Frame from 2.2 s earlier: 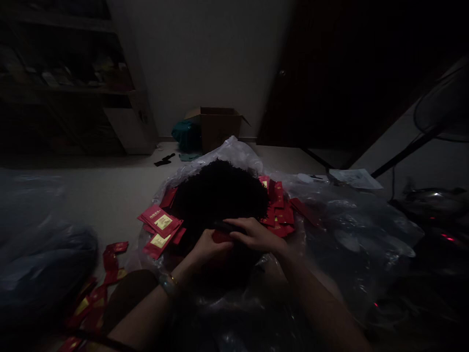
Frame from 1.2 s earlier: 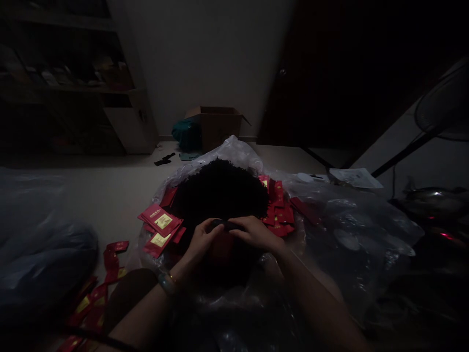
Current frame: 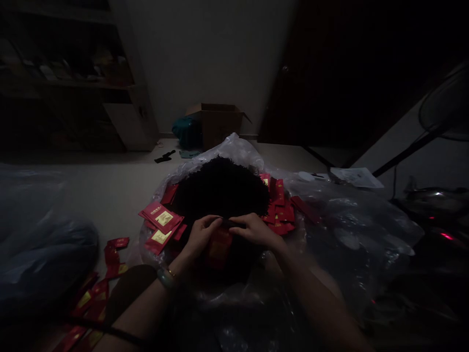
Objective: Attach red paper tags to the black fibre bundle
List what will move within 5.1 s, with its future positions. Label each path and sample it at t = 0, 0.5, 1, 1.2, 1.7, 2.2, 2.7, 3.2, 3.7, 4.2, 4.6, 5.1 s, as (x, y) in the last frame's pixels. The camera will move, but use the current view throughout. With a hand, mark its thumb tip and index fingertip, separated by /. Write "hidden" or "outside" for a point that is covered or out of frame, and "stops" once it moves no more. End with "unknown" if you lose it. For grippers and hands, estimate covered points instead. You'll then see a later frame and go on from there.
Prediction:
red packet with gold label: (219, 247) (217, 246) (214, 240) (216, 238) (225, 244) (220, 229) (220, 225) (221, 202) hidden hidden hidden hidden
red packet with gold label: hidden hidden hidden hidden hidden hidden hidden hidden hidden (180, 196) (221, 220) (224, 224)
black handheld heat sealer: (232, 223) (232, 222) (246, 217) (246, 221) hidden hidden hidden (245, 221) stops
left hand: (222, 220)/(223, 219) (227, 227)/(225, 218) (219, 218)/(219, 219) (216, 214)/(217, 220) (219, 219)/(218, 232) (215, 220)/(214, 212) (214, 222)/(216, 212) (210, 231)/(215, 222) unknown
right hand: (230, 231)/(224, 222) (229, 230)/(224, 221) (246, 227)/(244, 215) (244, 226)/(242, 218) (226, 221)/(227, 224) (228, 220)/(228, 212) (227, 221)/(227, 211) (238, 201)/(242, 197) (171, 228)/(174, 220) (187, 206)/(191, 206) (225, 220)/(226, 199) (224, 220)/(223, 221)

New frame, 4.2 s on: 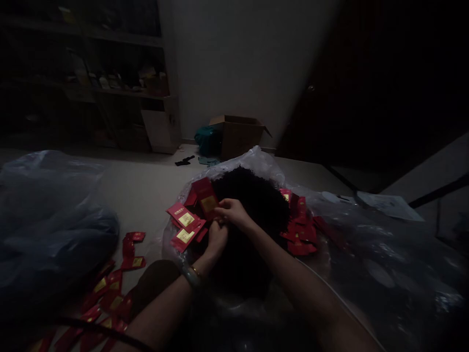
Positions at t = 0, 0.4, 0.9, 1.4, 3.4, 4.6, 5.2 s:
red packet with gold label: (207, 198) (243, 228) (245, 232) (249, 227) (232, 223) (224, 215) (222, 214)
left hand: (226, 218)/(227, 216) (237, 226)/(240, 221) (240, 233)/(245, 227) (237, 220)/(238, 222) (233, 230)/(231, 216) (227, 219)/(222, 207) (226, 217)/(220, 205)
right hand: (213, 209)/(215, 210) (246, 228)/(249, 208) (247, 228)/(245, 229) (249, 234)/(242, 227) (240, 254)/(242, 223) (232, 271)/(222, 230) (230, 272)/(220, 234)

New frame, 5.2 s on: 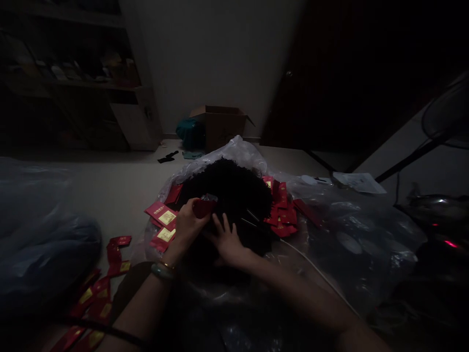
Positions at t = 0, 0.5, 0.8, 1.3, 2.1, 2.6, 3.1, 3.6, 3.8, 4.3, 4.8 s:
red packet with gold label: (204, 208) (205, 209) (207, 209) (212, 213) (216, 218) (216, 217) (213, 217) (213, 217) stops
left hand: (208, 211)/(200, 200) (209, 212)/(201, 201) (211, 214)/(203, 202) (215, 219)/(209, 207) (219, 227)/(216, 211) (220, 226)/(216, 213) (218, 223)/(212, 210) (218, 224)/(213, 211) (217, 225)/(213, 211) (217, 224)/(213, 212) (222, 227)/(214, 210)
right hand: (217, 264)/(204, 229) (229, 220)/(224, 207) (234, 240)/(234, 209) (231, 236)/(223, 226) (228, 215)/(221, 199) (227, 212)/(218, 204) (232, 231)/(226, 214) (229, 235)/(224, 218) (232, 229)/(225, 221) (228, 208)/(222, 200) (221, 224)/(217, 219)

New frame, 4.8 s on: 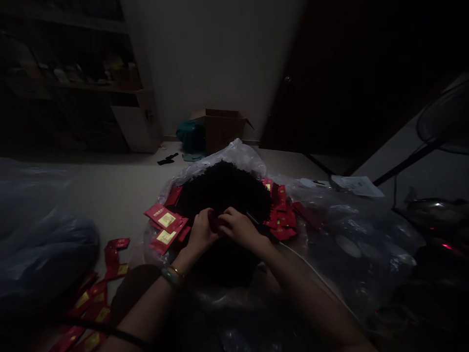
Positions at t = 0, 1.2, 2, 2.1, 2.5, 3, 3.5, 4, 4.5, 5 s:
red packet with gold label: (215, 222) (226, 222) (228, 225) (228, 225) (226, 228) (227, 226) (225, 223) (221, 221) (214, 219) (216, 220)
left hand: (222, 230)/(214, 212) (234, 243)/(232, 223) (232, 238)/(233, 227) (232, 237)/(233, 226) (233, 240)/(232, 225) (229, 241)/(229, 215) (228, 236)/(225, 212) (226, 231)/(221, 212) (221, 223)/(208, 207) (227, 227)/(214, 211)
right hand: (221, 226)/(217, 221) (230, 227)/(233, 223) (226, 224)/(230, 222) (227, 225)/(229, 221) (229, 229)/(228, 228) (234, 224)/(228, 224) (233, 218)/(229, 217) (227, 211)/(225, 210) (233, 204)/(232, 196) (223, 222)/(223, 217)

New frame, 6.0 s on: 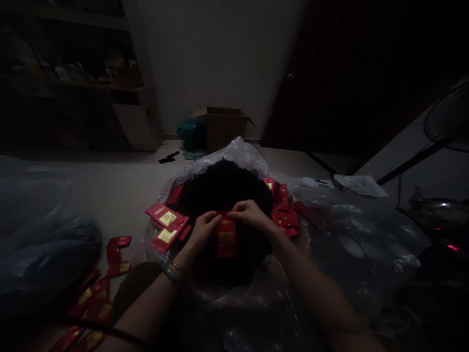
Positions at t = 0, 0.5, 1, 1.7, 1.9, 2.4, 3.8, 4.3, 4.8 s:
left hand: (223, 216)/(224, 217) (234, 232)/(230, 219) (235, 240)/(232, 227) (228, 220)/(227, 225) (226, 218)/(225, 223) (236, 234)/(234, 229) stops
right hand: (226, 214)/(231, 217) (229, 213)/(229, 212) (230, 234)/(232, 234) (227, 222)/(238, 227) (227, 218)/(231, 215) (229, 213)/(230, 218) (235, 227)/(231, 219) stops

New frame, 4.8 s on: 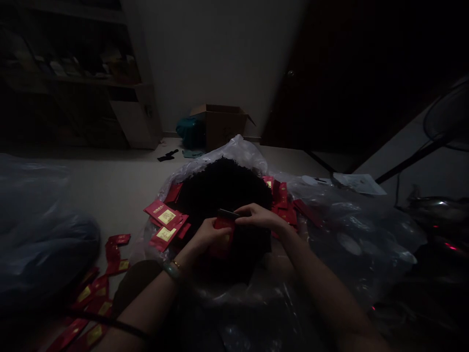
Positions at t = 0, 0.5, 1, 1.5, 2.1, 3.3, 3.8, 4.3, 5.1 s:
red packet with gold label: (222, 238) (222, 237) (219, 237) (223, 228) (222, 233) (225, 239) (226, 226) hidden hidden
black handheld heat sealer: (233, 215) (233, 214) (232, 217) (248, 214) (234, 213) hidden hidden (252, 224) (252, 224)
left hand: (235, 230)/(232, 225) (226, 214)/(227, 212) (221, 213)/(221, 212) (233, 229)/(231, 223) (231, 219)/(230, 217) (224, 212)/(225, 224) (214, 208)/(219, 211) unknown
right hand: (235, 221)/(230, 218) (234, 222)/(229, 220) (230, 224)/(228, 225) (240, 218)/(234, 213) (235, 220)/(230, 215) (225, 216)/(225, 220) (234, 206)/(236, 208) (200, 200)/(202, 185) (204, 271)/(201, 257)

